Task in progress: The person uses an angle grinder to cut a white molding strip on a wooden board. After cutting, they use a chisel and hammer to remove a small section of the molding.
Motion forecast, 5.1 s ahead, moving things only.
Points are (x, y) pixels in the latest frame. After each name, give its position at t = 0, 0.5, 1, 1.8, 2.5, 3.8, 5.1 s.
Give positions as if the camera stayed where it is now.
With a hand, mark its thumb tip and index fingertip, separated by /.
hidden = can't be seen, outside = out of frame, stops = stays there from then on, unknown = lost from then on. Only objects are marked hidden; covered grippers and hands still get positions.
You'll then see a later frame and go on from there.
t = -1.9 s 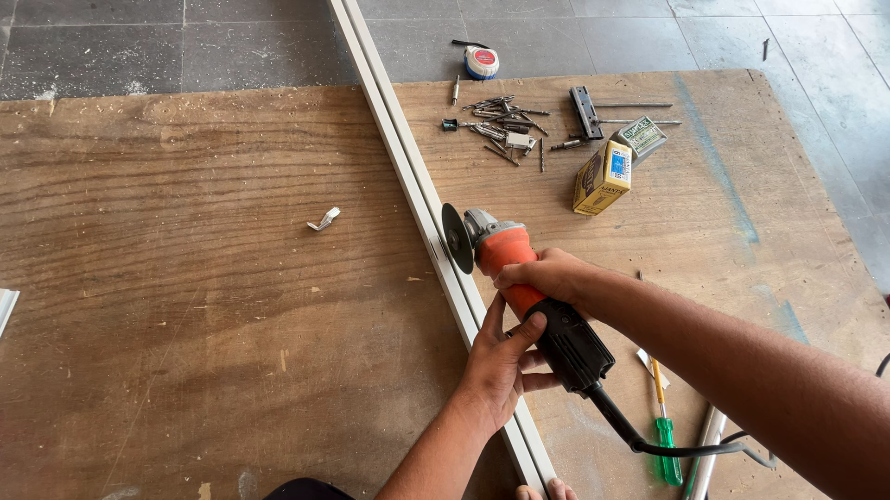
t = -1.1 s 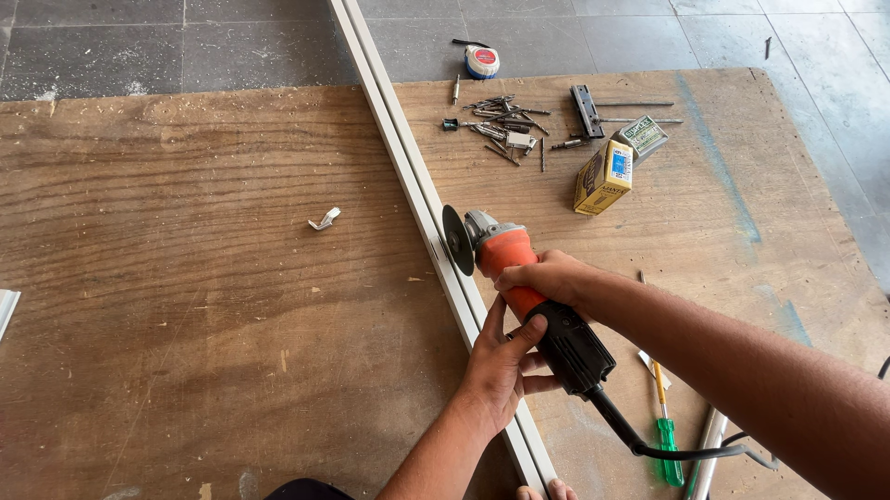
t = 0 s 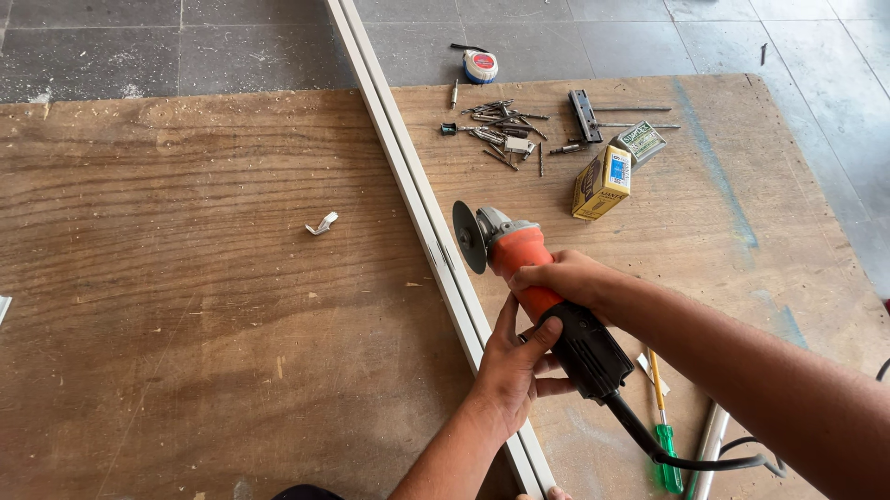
orange and black angle grinder: (542, 301) (539, 302) (537, 302) (535, 301) (532, 300) (531, 299) (586, 309)
white molding strip: (432, 257) (432, 257) (432, 257) (432, 257) (432, 257) (432, 257) (453, 261)
left hand: (557, 318)/(520, 285) (554, 317)/(516, 288) (553, 317)/(520, 287) (549, 316)/(517, 287) (548, 314)/(515, 284) (548, 316)/(513, 287) (521, 355)/(451, 337)
right hand: (515, 281)/(532, 281) (513, 284)/(528, 285) (511, 284)/(526, 286) (510, 285)/(525, 283) (508, 285)/(523, 282) (507, 286)/(523, 282) (568, 288)/(564, 297)

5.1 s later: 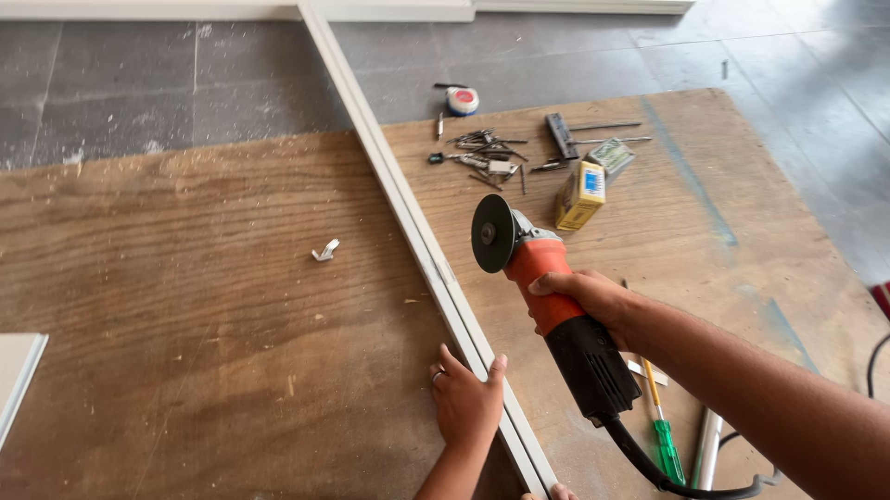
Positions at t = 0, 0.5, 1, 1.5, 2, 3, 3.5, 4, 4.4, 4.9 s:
orange and black angle grinder: (555, 306) (719, 343) (770, 352) outside outside (678, 335) (663, 337) (645, 335) (631, 336) (630, 334)
white molding strip: (434, 275) (415, 281) (369, 241) outside (661, 151) (516, 268) stops
white molding strip: (445, 271) (424, 275) (378, 235) outside (649, 161) (508, 278) (511, 291) (524, 301) stops
left hand: (504, 358)/(438, 348) (477, 362)/(440, 356) (434, 314)/(403, 315) (562, 129)/(534, 102) (568, 208)/(570, 191) (425, 336)/(410, 309) (431, 344)/(412, 334) (461, 368)/(440, 346) (454, 372)/(438, 348) (482, 348)/(464, 327)
right hand: (535, 287)/(535, 298) (704, 317)/(685, 329) (773, 327)/(733, 334) outside/(862, 321) outside/(863, 305) (666, 315)/(658, 324) (650, 320)/(644, 323) (627, 327)/(625, 315) (612, 329)/(611, 318) (612, 328)/(608, 316)

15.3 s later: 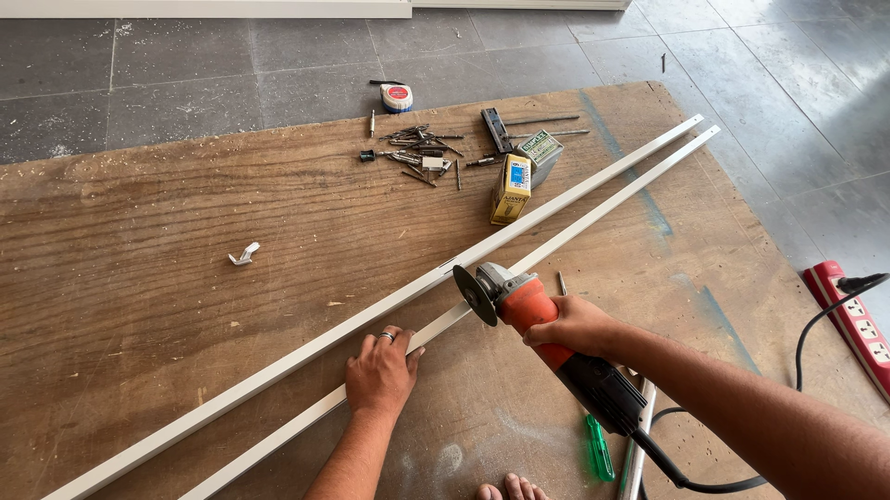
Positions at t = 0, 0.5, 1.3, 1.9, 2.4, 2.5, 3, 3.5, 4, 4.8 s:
orange and black angle grinder: (552, 347) (551, 348) (565, 350) (579, 320) (543, 293) (540, 294) (539, 298) stops
white molding strip: (463, 308) (464, 308) (472, 303) (483, 297) stops
left hand: (422, 354)/(405, 334) (422, 354)/(405, 335) (422, 354)/(405, 335) (401, 315)/(382, 291) (397, 317)/(380, 300) stops
right hand: (529, 342)/(538, 326) (529, 342)/(537, 327) (544, 341)/(549, 329) (558, 308)/(564, 302) (522, 285)/(529, 277) (520, 285)/(527, 277) (519, 290)/(528, 281) stops

